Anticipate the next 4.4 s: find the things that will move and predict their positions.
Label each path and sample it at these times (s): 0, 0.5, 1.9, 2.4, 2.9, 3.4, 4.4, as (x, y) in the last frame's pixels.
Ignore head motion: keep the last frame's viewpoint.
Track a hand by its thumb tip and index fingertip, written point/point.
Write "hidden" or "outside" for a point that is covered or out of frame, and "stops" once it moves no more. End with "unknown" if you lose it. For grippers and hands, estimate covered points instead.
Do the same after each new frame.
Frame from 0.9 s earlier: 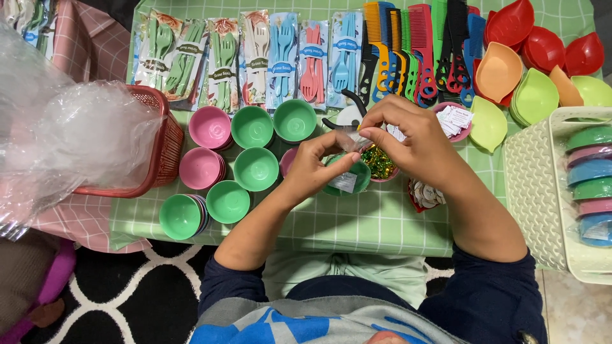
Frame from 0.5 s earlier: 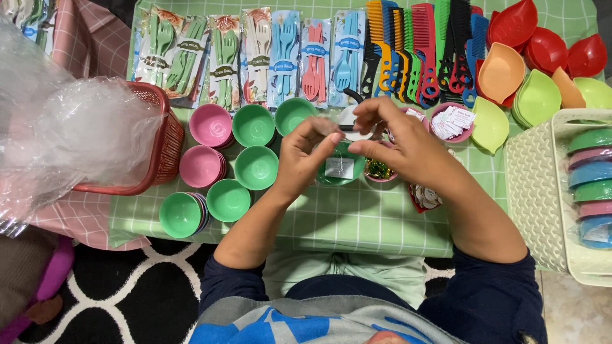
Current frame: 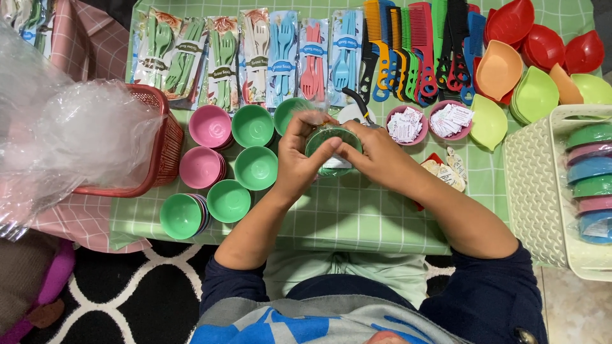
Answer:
green bowl in clear plastic bag: (334, 150) (335, 155) (344, 155) (337, 143) (388, 146) outside outside
left hand: (336, 136)/(327, 124) (333, 136)/(327, 127) (349, 140)/(347, 118) (356, 137)/(337, 108) (366, 168)/(336, 112) (361, 152)/(334, 106) (360, 150)/(333, 104)
right hand: (334, 146)/(337, 143) (335, 149)/(339, 148) (343, 157)/(342, 147) (342, 155)/(355, 131) (411, 153)/(412, 143) outside (582, 240)/outside

